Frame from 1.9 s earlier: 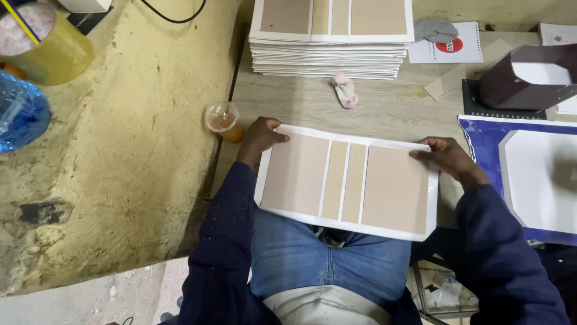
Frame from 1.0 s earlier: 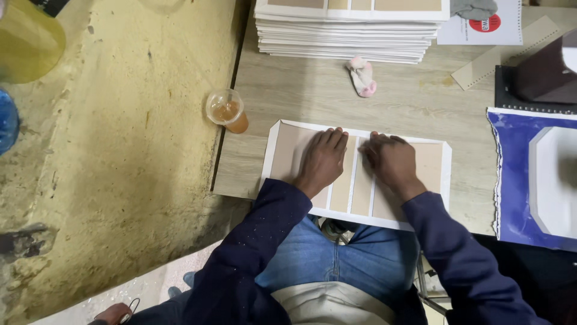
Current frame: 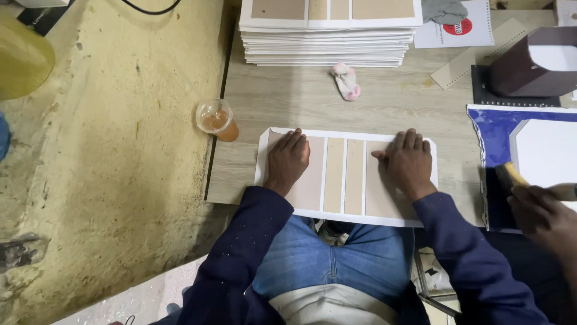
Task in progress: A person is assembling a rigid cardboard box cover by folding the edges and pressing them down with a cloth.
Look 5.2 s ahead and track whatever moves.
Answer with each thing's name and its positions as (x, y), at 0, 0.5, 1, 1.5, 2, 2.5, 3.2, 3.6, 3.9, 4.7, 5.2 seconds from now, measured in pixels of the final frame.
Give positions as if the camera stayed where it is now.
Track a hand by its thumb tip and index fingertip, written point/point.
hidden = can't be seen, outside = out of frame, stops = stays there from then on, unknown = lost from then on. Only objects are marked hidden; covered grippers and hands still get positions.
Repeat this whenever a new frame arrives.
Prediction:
white-edged cardboard box cover: (345, 176) (346, 176) (345, 177) (346, 177) (347, 178) (345, 217) (398, 180) (347, 169) (339, 170) stops
small pink and white cloth: (346, 82) (346, 107) (351, 126) (336, 121) (277, 117) (336, 82) stops
left hand: (308, 146)/(306, 141) (304, 147)/(298, 130) (301, 145)/(299, 136) (301, 147)/(298, 138) (309, 151)/(306, 155) (294, 216)/(292, 217) (347, 225)/(342, 207) (282, 144)/(289, 138) (307, 141)/(301, 128) (321, 155)/(327, 143) (298, 146)/(292, 136)
right hand: (377, 156)/(402, 143) (340, 128)/(337, 121) (351, 149)/(353, 134) (335, 145)/(332, 141) (281, 135)/(284, 130) (320, 154)/(320, 129) (434, 101)/(439, 103) (423, 137)/(416, 129) (372, 147)/(374, 132) (340, 151)/(356, 144) (357, 150)/(385, 138)

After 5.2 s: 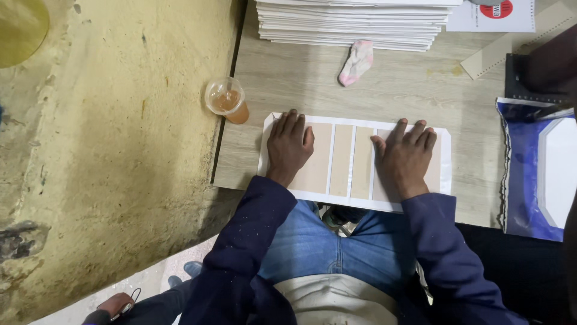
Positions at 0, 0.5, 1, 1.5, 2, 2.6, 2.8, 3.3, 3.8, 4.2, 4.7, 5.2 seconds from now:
white-edged cardboard box cover: (353, 162) (355, 161) (354, 165) (354, 165) (355, 164) (333, 193) (343, 191) (346, 188) (348, 192) (349, 194) (348, 190) (345, 189)
small pink and white cloth: (357, 63) (349, 76) (351, 124) (342, 101) (406, 125) (451, 90) stops
left hand: (312, 131)/(306, 121) (308, 132)/(308, 117) (307, 132)/(308, 122) (306, 133)/(306, 130) (305, 143)/(307, 147) (270, 160)/(258, 150) (280, 125)/(287, 137) (297, 104)/(300, 107) (304, 118)/(307, 112) (304, 121)/(310, 125) (310, 114)/(314, 108) (314, 133)/(312, 122)
right hand: (375, 139)/(406, 128) (344, 109)/(340, 104) (353, 127)/(352, 126) (339, 110)/(341, 108) (412, 141)/(411, 134) (359, 162)/(377, 171) (385, 104)/(375, 104) (413, 98)/(404, 101) (413, 112)/(406, 114) (414, 111)/(406, 111) (340, 126)/(349, 107) (338, 129)/(356, 110)

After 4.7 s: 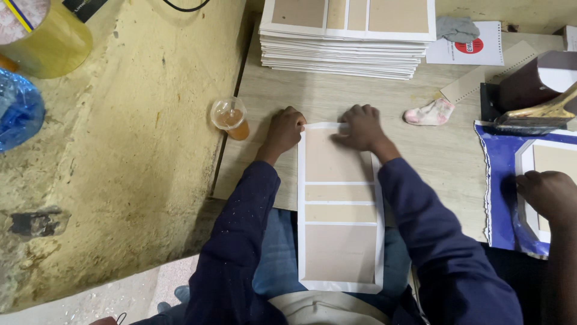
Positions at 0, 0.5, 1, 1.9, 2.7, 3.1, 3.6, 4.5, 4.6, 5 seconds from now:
white-edged cardboard box cover: (341, 203) (337, 202) (335, 206) (352, 200) (352, 184) (332, 206) (330, 211) (332, 212) (333, 213) (337, 213)
small pink and white cloth: (430, 113) (430, 113) (348, 121) (414, 115) stops
left hand: (305, 130)/(309, 126) (309, 148)/(307, 138) (314, 148)/(319, 133) (283, 151)/(290, 145) (266, 117)/(280, 102) (295, 137)/(298, 152) (286, 139)/(288, 132) (294, 140)/(294, 134) (294, 141)/(295, 136) (296, 145)/(301, 138)
right hand: (333, 143)/(341, 126) (330, 146)/(347, 129) (350, 130)/(350, 123) (303, 249)/(301, 251) (450, 117)/(468, 95) (389, 146)/(387, 141) (380, 141)/(380, 134) (388, 146)/(377, 148) (390, 149)/(388, 163) (397, 146)/(394, 158)

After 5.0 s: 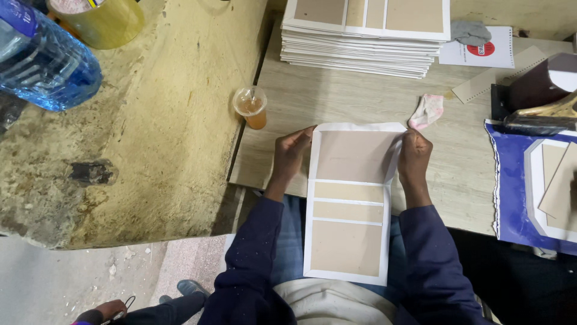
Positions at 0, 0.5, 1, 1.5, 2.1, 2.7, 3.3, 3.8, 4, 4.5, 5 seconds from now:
white-edged cardboard box cover: (349, 201) (350, 201) (350, 201) (349, 199) (352, 201) (351, 200) (369, 197) (390, 184) (363, 164) (373, 147) (376, 159)
small pink and white cloth: (426, 111) (426, 111) (426, 111) (426, 111) (337, 112) (334, 119) (436, 162) (530, 183) (521, 182) (474, 184) (396, 142)
left hand: (313, 133)/(318, 128) (319, 131)/(320, 129) (326, 141)/(328, 130) (337, 144)/(328, 143) (338, 144)/(341, 135) (334, 155)/(334, 158) (363, 187)/(367, 179) (397, 198)/(423, 189) (368, 123)/(383, 119) (398, 212)/(413, 182) (370, 160)/(358, 135)
right hand: (409, 140)/(406, 151) (410, 135)/(395, 135) (323, 149)/(333, 127) (352, 150)/(368, 138) (333, 133)/(332, 132) (339, 144)/(337, 142) (428, 178)/(428, 178) (531, 194)/(539, 193) (532, 192)/(532, 193) (489, 196)/(491, 194) (394, 161)/(393, 166)

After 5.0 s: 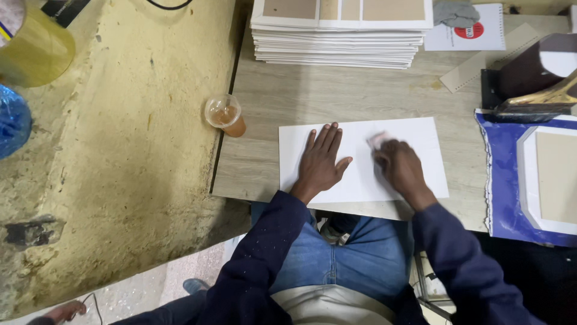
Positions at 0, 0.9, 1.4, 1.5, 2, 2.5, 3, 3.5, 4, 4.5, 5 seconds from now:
small pink and white cloth: (380, 142) (369, 175) (336, 156) (335, 175) (341, 179) (427, 134) hidden hidden hidden (391, 118) (314, 120)
left hand: (354, 162)/(341, 136) (333, 146)/(325, 126) (313, 145)/(304, 125) (313, 144)/(305, 126) (314, 148)/(307, 128) (316, 149)/(309, 130) (315, 150)/(308, 130) (314, 149)/(307, 130) (312, 151)/(306, 132) (379, 212)/(380, 185) (363, 202)/(361, 191)
right hand: (381, 159)/(380, 163) (366, 199)/(363, 199) (332, 182)/(333, 181) (334, 200)/(334, 198) (340, 204)/(337, 203) (425, 136)/(434, 142) (377, 145)/(383, 147) (432, 144)/(435, 154) (417, 145)/(422, 155) (392, 129)/(402, 124) (317, 129)/(319, 129)

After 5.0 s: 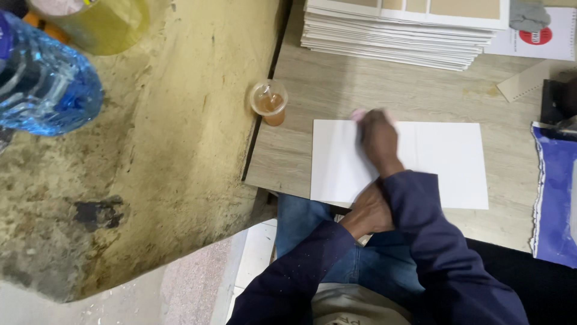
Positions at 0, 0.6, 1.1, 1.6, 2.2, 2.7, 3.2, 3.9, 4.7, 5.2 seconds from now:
white-edged cardboard box cover: (399, 163) (398, 163) (395, 162) (402, 164) (399, 161) (410, 193) (409, 184) (409, 167) (402, 164) (398, 164)
small pink and white cloth: (361, 116) (357, 147) (475, 152) (378, 152) (337, 178) (312, 145) (313, 150) (359, 170) (482, 145) (330, 160)
left hand: (403, 208)/(401, 196) (343, 134)/(349, 113) (351, 145)/(346, 122) (351, 139)/(352, 121) (346, 141)/(353, 128) (298, 161)/(302, 151) (300, 168)/(305, 158) (343, 179)/(355, 171) (352, 162)/(341, 133) (321, 162)/(327, 156)
right hand: (359, 126)/(360, 126) (357, 157)/(357, 153) (477, 155)/(480, 167) (369, 165)/(370, 156) (334, 193)/(334, 187) (362, 238)/(353, 212) unknown

